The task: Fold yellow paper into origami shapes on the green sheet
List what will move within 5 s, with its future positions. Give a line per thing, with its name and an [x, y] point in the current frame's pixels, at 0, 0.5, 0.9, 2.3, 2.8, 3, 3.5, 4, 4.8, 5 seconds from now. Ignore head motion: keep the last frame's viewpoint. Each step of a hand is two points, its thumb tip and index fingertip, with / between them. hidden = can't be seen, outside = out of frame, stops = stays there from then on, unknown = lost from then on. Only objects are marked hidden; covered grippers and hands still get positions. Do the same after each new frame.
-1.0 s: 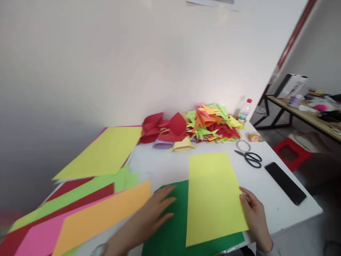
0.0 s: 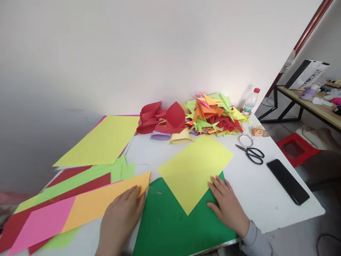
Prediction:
orange paper strip: [107, 199] [184, 187] [199, 188] [204, 176] [145, 165] [121, 161] [164, 167] [149, 172] [196, 192] [158, 172]
left hand: [144, 194]/[142, 191] [180, 211]/[196, 194] [194, 203]/[203, 197] [183, 182]/[182, 187] unknown
right hand: [211, 202]/[208, 185] [213, 207]/[211, 188] [229, 197]/[220, 193] [227, 170]/[229, 177] [222, 183]/[221, 172] [218, 193]/[216, 180] [220, 197]/[221, 186] [222, 205]/[219, 194] [225, 195]/[223, 179] [220, 206]/[217, 190]

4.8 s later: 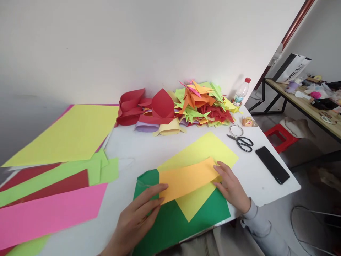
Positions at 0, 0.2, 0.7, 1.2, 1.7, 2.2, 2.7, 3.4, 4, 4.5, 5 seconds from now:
yellow paper sheet: [197, 160] [197, 160] [197, 160] [199, 161] [208, 166] [199, 174] [199, 173] [209, 162] [207, 150] [198, 154] [199, 135]
orange paper strip: [189, 180] [145, 164] [110, 162] stops
left hand: [156, 199]/[161, 205] [125, 190]/[126, 193] [168, 205]/[171, 191] [186, 202]/[187, 188] [170, 200]/[179, 193] [155, 203]/[169, 194] [158, 210]/[169, 200] [145, 202]/[162, 183] [155, 178]/[167, 168] [157, 177]/[168, 172] [168, 157]/[157, 168]
right hand: [217, 181]/[216, 166] [212, 191]/[210, 178] [207, 199]/[206, 188] [207, 204]/[205, 187] [218, 197]/[211, 193] [227, 185]/[218, 183] [232, 184]/[226, 182] [240, 173]/[238, 172] [236, 169]/[235, 168] [228, 165]/[221, 164] [223, 146]/[227, 153]

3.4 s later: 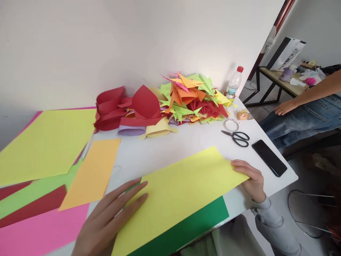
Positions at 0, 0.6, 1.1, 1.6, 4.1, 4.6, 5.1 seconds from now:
yellow paper sheet: [181, 194] [188, 172] [185, 169] [183, 150] [184, 149] stops
left hand: [129, 220]/[148, 196] [143, 188]/[155, 175] [148, 184]/[160, 177] [157, 162]/[146, 174] unknown
right hand: [237, 173]/[234, 172] [233, 168]/[231, 167] [224, 163]/[217, 162] [219, 143]/[222, 150] [218, 147]/[214, 139] stops

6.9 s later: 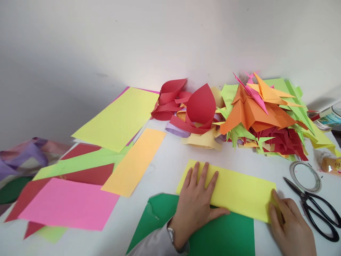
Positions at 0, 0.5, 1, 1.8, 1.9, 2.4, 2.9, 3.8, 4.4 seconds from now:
left hand: [228, 215]/[217, 172] [228, 214]/[217, 171] [227, 213]/[216, 170] [224, 208]/[214, 169] [224, 207]/[214, 169] [221, 204]/[215, 169] [220, 197]/[216, 168] [219, 194]/[215, 166] [219, 194]/[215, 166]
right hand: [270, 208]/[273, 190] [270, 207]/[273, 190] [270, 207]/[273, 191] [270, 207]/[273, 190] [270, 207]/[273, 190] [273, 205]/[272, 191] [274, 201]/[271, 189] [273, 199]/[272, 198] [251, 206]/[268, 186]

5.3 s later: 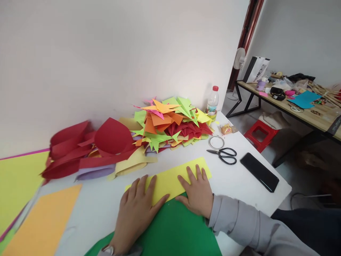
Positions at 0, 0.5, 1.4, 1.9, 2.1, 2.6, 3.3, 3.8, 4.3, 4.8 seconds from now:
left hand: [166, 194]/[155, 177] [163, 196]/[154, 176] [162, 196]/[153, 175] [164, 196]/[153, 178] [166, 196]/[154, 178] [169, 195]/[156, 177] [170, 193]/[156, 177] [170, 193]/[156, 177] [156, 201]/[136, 185] [147, 207]/[136, 188]
right hand: [174, 200]/[178, 176] [175, 198]/[179, 175] [175, 198]/[179, 176] [176, 197]/[179, 176] [179, 196]/[176, 179] [177, 199]/[170, 188] [170, 208]/[170, 189] [165, 205]/[168, 189] [165, 206]/[170, 190] [164, 210]/[169, 191]

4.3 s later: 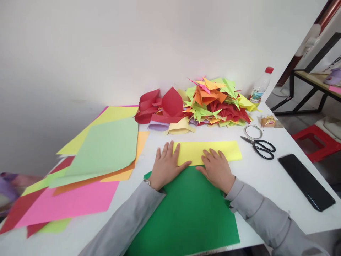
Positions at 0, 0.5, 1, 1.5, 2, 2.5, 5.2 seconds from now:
left hand: [190, 161]/[178, 144] [184, 162]/[180, 145] [200, 167]/[202, 152] [201, 168]/[202, 152] stops
right hand: [197, 167]/[201, 158] [195, 169]/[201, 158] [197, 170]/[201, 157] [198, 171]/[200, 156] [194, 181]/[196, 157] [193, 183]/[197, 157] [234, 143]/[231, 140]

